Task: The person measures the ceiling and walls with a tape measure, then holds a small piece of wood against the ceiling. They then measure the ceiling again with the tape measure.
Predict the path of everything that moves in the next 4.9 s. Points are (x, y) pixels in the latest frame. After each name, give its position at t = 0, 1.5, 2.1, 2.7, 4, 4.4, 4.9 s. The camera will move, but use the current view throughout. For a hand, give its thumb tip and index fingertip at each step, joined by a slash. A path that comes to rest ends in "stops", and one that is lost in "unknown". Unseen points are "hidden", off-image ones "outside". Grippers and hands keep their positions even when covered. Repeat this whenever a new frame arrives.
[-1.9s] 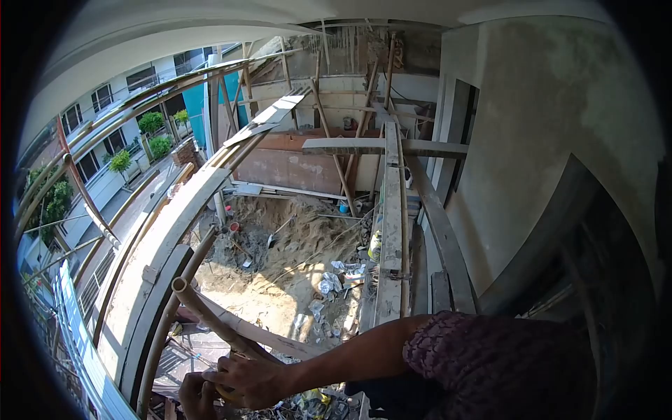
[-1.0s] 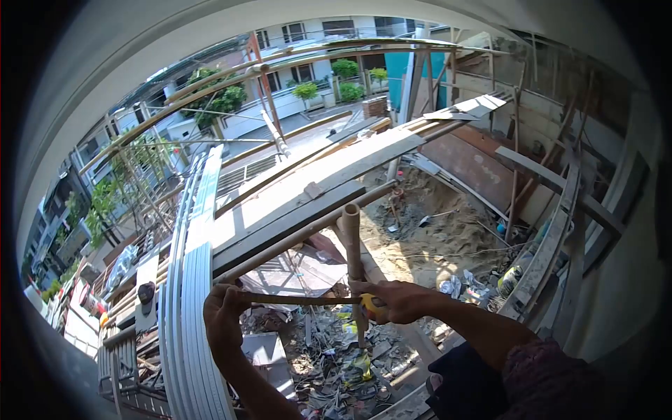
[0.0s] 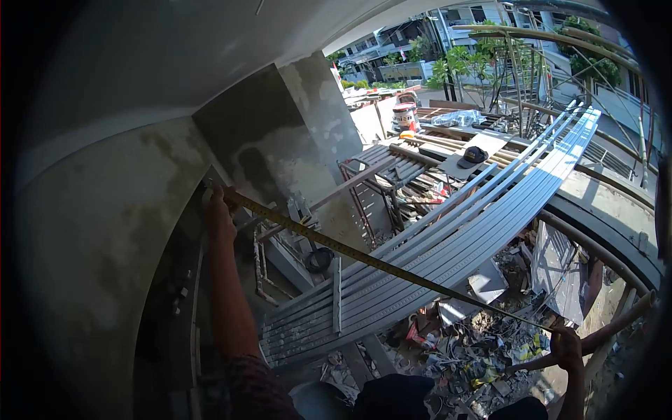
tape measure with blue case and yellow blade: (558, 336) (502, 296) (399, 226) (389, 148) (372, 200) (408, 252) (497, 302)
left hand: (214, 179)/(224, 181) (155, 174)/(161, 172) (119, 153)/(124, 151) (103, 114)/(107, 111) (135, 125)/(139, 131) (291, 177)/(282, 164) (428, 308)/(427, 301)
right hand: (554, 340)/(556, 329) (526, 314)/(531, 291) (456, 250)/(458, 230) (398, 154)/(405, 139) (368, 202)/(370, 174) (398, 261)/(403, 235) (499, 316)/(503, 287)

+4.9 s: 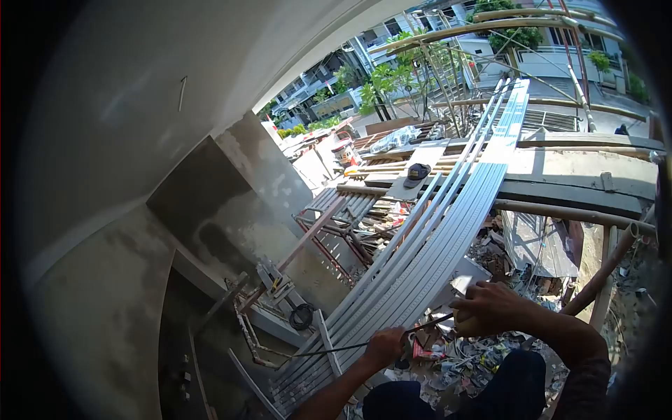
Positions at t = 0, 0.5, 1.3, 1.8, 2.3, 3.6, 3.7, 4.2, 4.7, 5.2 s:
tape measure with blue case and yellow blade: (462, 314) (571, 304) (598, 327) (537, 345) (503, 323) (375, 269) (356, 268) (329, 276) (337, 290) (330, 277)
left hand: (405, 337)/(402, 331) (379, 303)/(380, 303) (306, 248)/(305, 254) (371, 285)/(369, 283) (353, 274)/(353, 272) (305, 245)/(304, 246) (308, 242)/(307, 242) (294, 237)/(294, 237) (271, 250)/(272, 247) (278, 222)/(277, 220)
right hand: (462, 330)/(459, 304) (572, 317)/(565, 292) (607, 355)/(611, 335) (560, 350)/(565, 332) (540, 328)/(548, 309) (400, 282)/(418, 276) (374, 278)/(393, 272) (340, 282)/(351, 277) (349, 299)/(357, 291) (351, 294)/(357, 281)

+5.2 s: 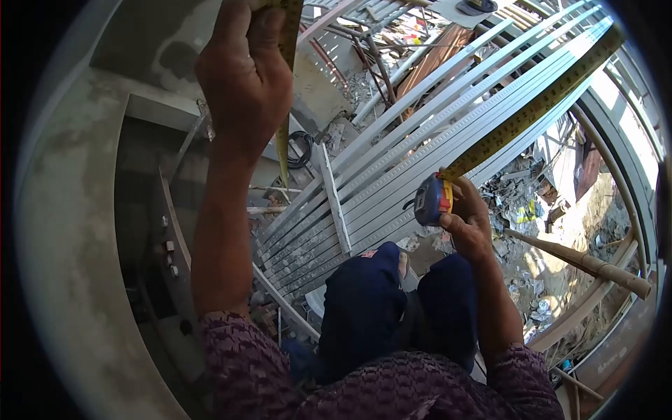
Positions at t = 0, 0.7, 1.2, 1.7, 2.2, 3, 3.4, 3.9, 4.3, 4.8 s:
tape measure with blue case and yellow blade: (433, 199) (415, 149) (446, 61) (525, 92) (524, 143) (550, 254) (542, 266) (512, 297) (513, 313) hidden
left hand: (280, 5)/outside outside/(464, 4) (375, 87)/(372, 71) (357, 190)/(352, 177) (286, 161)/(296, 149) (167, 140)/(172, 135) unknown
right hand: (443, 217)/(443, 170) (452, 170)/(448, 106) (475, 75)/(460, 39) (556, 110)/(542, 85) (568, 155)/(561, 135) (544, 229)/(537, 224) (514, 213)/(512, 200) (510, 195)/(504, 180) (513, 181)/(506, 163) (536, 168)/(524, 143)

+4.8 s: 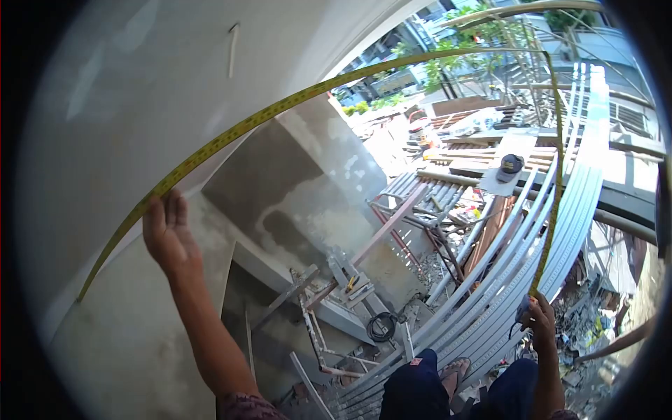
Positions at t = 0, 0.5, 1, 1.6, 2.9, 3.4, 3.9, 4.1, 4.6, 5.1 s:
tape measure with blue case and yellow blade: (527, 311) (540, 296) (536, 304) (514, 273) (504, 272) (505, 276) (504, 273) (504, 273) (504, 269) (493, 264)
left hand: (150, 197)/(155, 185) (135, 163)/(143, 153) (127, 149)/(131, 141) (122, 147)/(131, 144) stops
right hand: (534, 301)/(530, 289) (530, 291)/(526, 277) (521, 299)/(519, 278) (514, 270)/(513, 251) (511, 270)/(508, 249) (509, 274)/(508, 249) (511, 270)/(509, 246) (511, 269)/(508, 246) (513, 267)/(510, 245) (506, 260)/(501, 240)

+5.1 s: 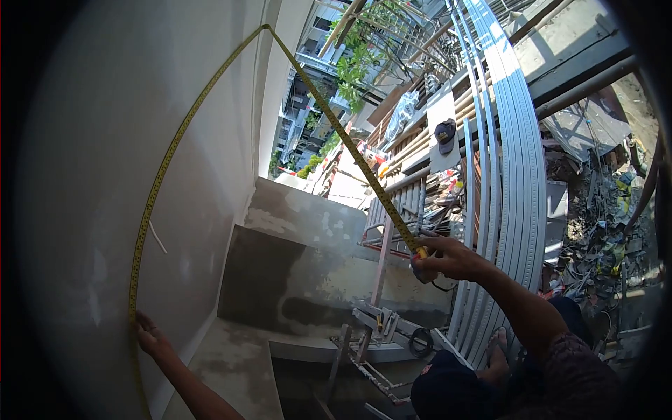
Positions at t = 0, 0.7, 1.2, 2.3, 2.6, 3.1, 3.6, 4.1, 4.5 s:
tape measure with blue case and yellow blade: (422, 264) (414, 258) (411, 274) (413, 282) (414, 286) (413, 294) (416, 301) (418, 296) (413, 279)
right hand: (418, 261)/(414, 242) (413, 254)/(409, 235) (412, 270)/(408, 252) (414, 280)/(409, 260) (416, 284)/(410, 262) (415, 292)/(410, 270) (418, 301)/(413, 277) (418, 296)/(413, 274) (414, 278)/(409, 260)

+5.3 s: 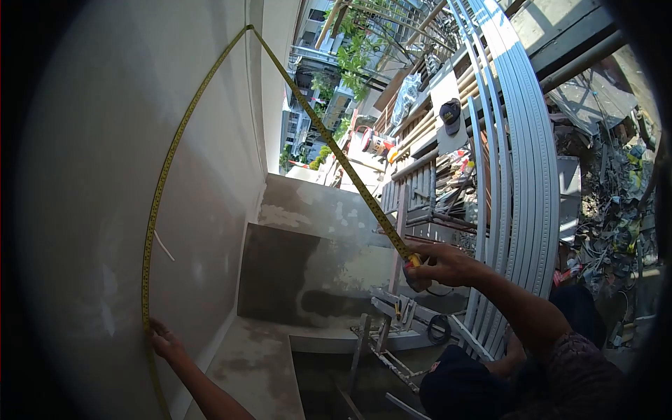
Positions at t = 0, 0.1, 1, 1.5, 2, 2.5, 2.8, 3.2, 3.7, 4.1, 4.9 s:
tape measure with blue case and yellow blade: (415, 270) (415, 275) (415, 273) (413, 273) (408, 263) (411, 265) (420, 267) (427, 265) (422, 273) (402, 295) (409, 316)
right hand: (411, 270)/(407, 250) (412, 276)/(407, 254) (411, 275)/(407, 254) (410, 275)/(404, 254) (403, 262)/(399, 238) (405, 267)/(399, 243) (413, 269)/(409, 247) (422, 265)/(419, 240) (419, 268)/(418, 246) (418, 273)/(413, 248) (441, 286)/(434, 259)

